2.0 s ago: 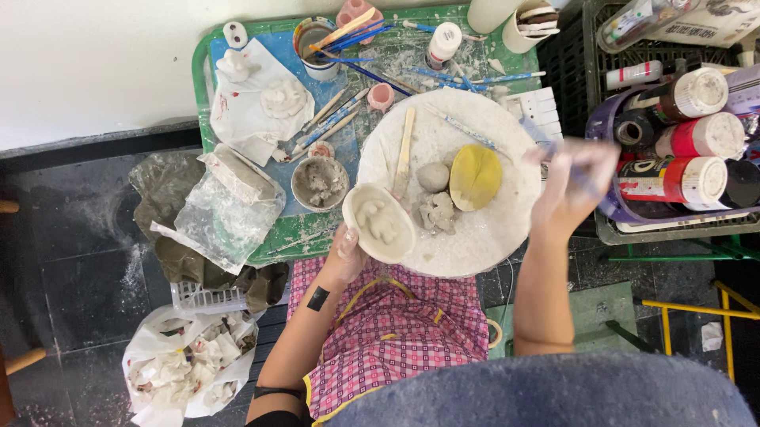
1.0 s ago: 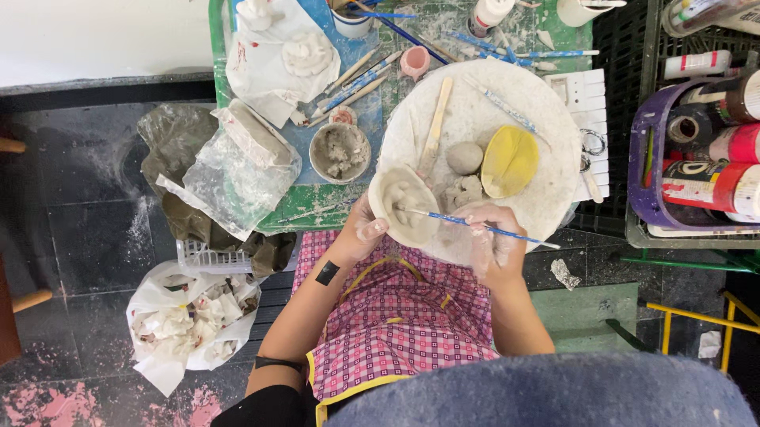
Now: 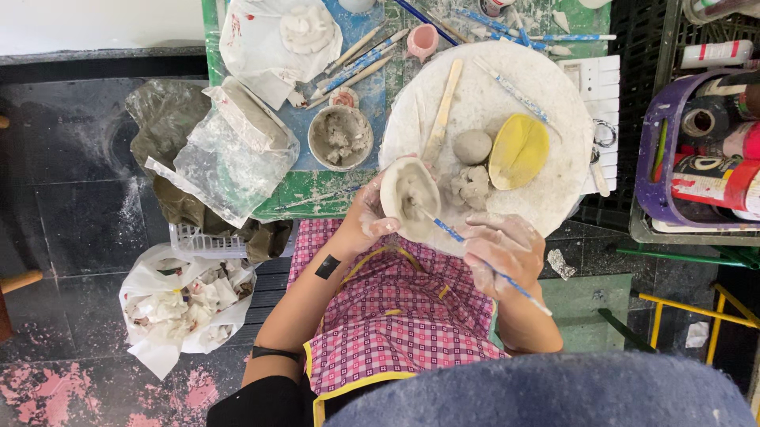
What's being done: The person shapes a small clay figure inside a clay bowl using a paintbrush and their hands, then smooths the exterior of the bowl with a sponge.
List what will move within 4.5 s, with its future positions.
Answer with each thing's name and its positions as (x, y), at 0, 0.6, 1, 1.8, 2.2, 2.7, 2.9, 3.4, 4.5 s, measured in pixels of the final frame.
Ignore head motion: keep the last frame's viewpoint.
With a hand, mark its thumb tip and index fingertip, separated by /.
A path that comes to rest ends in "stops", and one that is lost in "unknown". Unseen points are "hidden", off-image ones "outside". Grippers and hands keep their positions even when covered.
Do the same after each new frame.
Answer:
thin blue paintbrush: (482, 260) (473, 275) (472, 271) (501, 217) (512, 203) (495, 227) (498, 260) (485, 270) (479, 284)
right hand: (461, 247)/(470, 245) (449, 266)/(460, 256) (447, 265)/(456, 253) (503, 210)/(493, 209) (511, 196)/(502, 195) (490, 222)/(482, 217) (483, 253)/(481, 238) (458, 266)/(466, 244) (453, 286)/(456, 252)

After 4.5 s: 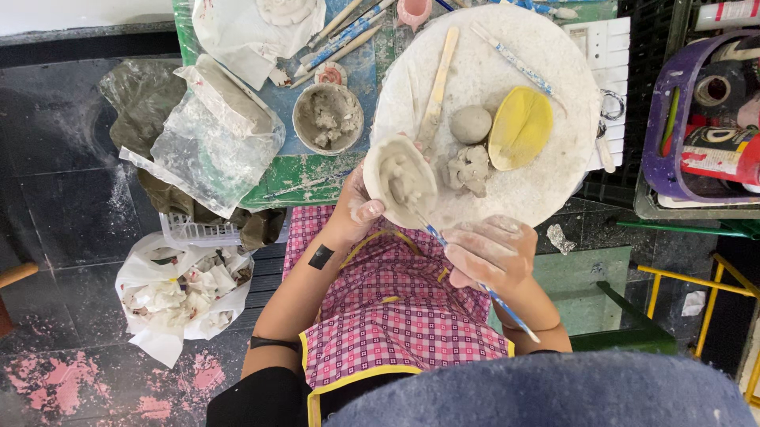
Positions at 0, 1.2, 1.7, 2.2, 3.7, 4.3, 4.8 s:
oval clay bowl with small figure inside: (400, 181) (400, 184) (404, 162) (412, 149) (424, 170) stops
thin blue paintbrush: (477, 278) (467, 272) (758, 43) hidden (530, 248) (533, 240) (529, 237)
left hand: (380, 204)/(403, 142) (384, 229)/(390, 140) (376, 199)/(388, 138) (408, 200)/(384, 109) (421, 223)/(397, 127) (419, 223)/(395, 126) (415, 224)/(394, 123)
right hand: (449, 280)/(453, 243) (433, 262)/(453, 252) outside outside (530, 251)/(526, 241) (535, 241)/(530, 232) (533, 236)/(526, 230)

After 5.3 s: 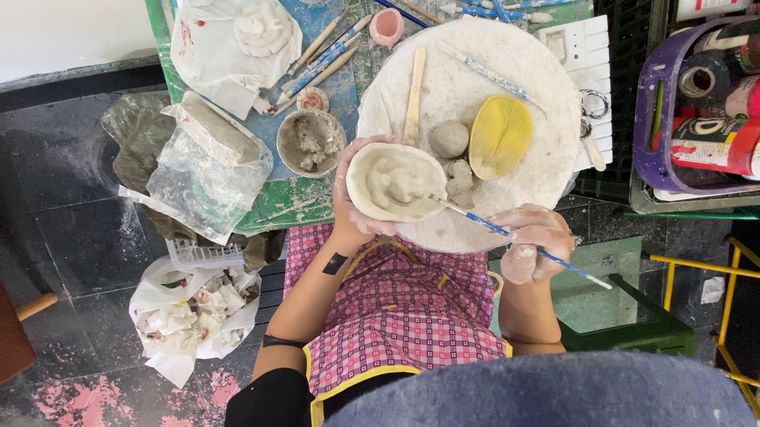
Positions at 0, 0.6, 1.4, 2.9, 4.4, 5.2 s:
oval clay bowl with small figure inside: (397, 183) (398, 182) (371, 163) (373, 180) (372, 172) (375, 172)
thin blue paintbrush: (519, 241) (493, 250) (542, 229) (454, 214) hidden (447, 200)
left hand: (392, 237)/(372, 138) (394, 235)/(373, 137) (318, 177)/(369, 119) (317, 186)/(388, 125) (312, 161)/(393, 128) (317, 158)/(400, 125)
right hand: (522, 245)/(515, 235) (493, 254)/(485, 245) (553, 238)/(556, 222) (449, 210)/(451, 206) unknown

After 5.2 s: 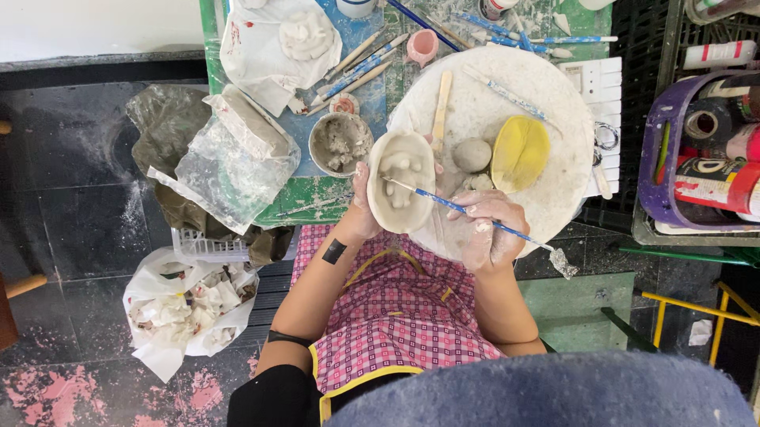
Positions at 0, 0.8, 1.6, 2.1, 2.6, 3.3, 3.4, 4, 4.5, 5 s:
oval clay bowl with small figure inside: (401, 181) (400, 181) (395, 176) (391, 173) (375, 196) (224, 239) (225, 237) (265, 229) (300, 222) (339, 218)
thin blue paintbrush: (470, 213) (508, 216) (523, 222) (522, 221) (521, 208) (377, 144) (380, 142) (379, 164) (465, 192) (433, 274)
left hand: (351, 163)/(427, 140) (349, 162)/(426, 140) (352, 143)/(424, 139) (351, 139)/(418, 129) (314, 172)/(383, 150) (166, 248)/(208, 187) (169, 248)/(211, 187) (206, 233)/(258, 176) (243, 229)/(288, 168) (290, 231)/(323, 163)
right hand: (481, 219)/(475, 208) (530, 229)/(527, 212) (550, 237)/(547, 220) (548, 237)/(546, 220) (533, 218)/(541, 207) (363, 146)/(363, 138) (365, 145)/(363, 138) (371, 159)/(364, 148) (454, 201)/(457, 192) (434, 274)/(442, 277)

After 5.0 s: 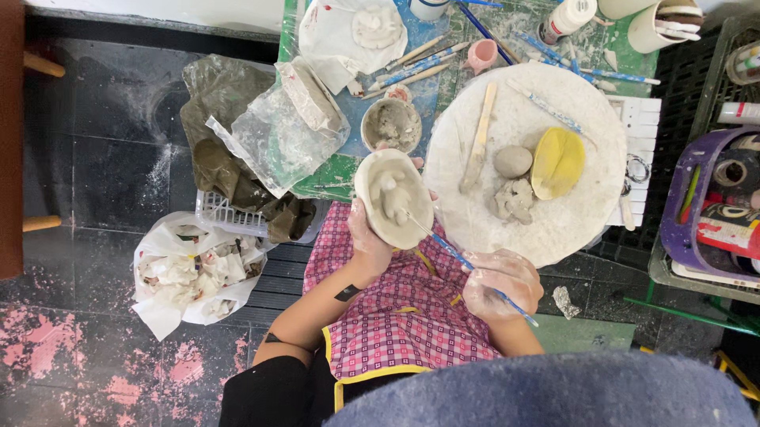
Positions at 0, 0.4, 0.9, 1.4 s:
thin blue paintbrush: (471, 268) (447, 269) (442, 267) (446, 278)
left hand: (351, 199)/(385, 146) (352, 203)/(381, 143) (360, 204)/(376, 142) (363, 209)/(367, 141)
right hand: (472, 269)/(481, 272) (445, 274)/(456, 274) (440, 272)/(447, 272) (445, 278)/(448, 277)

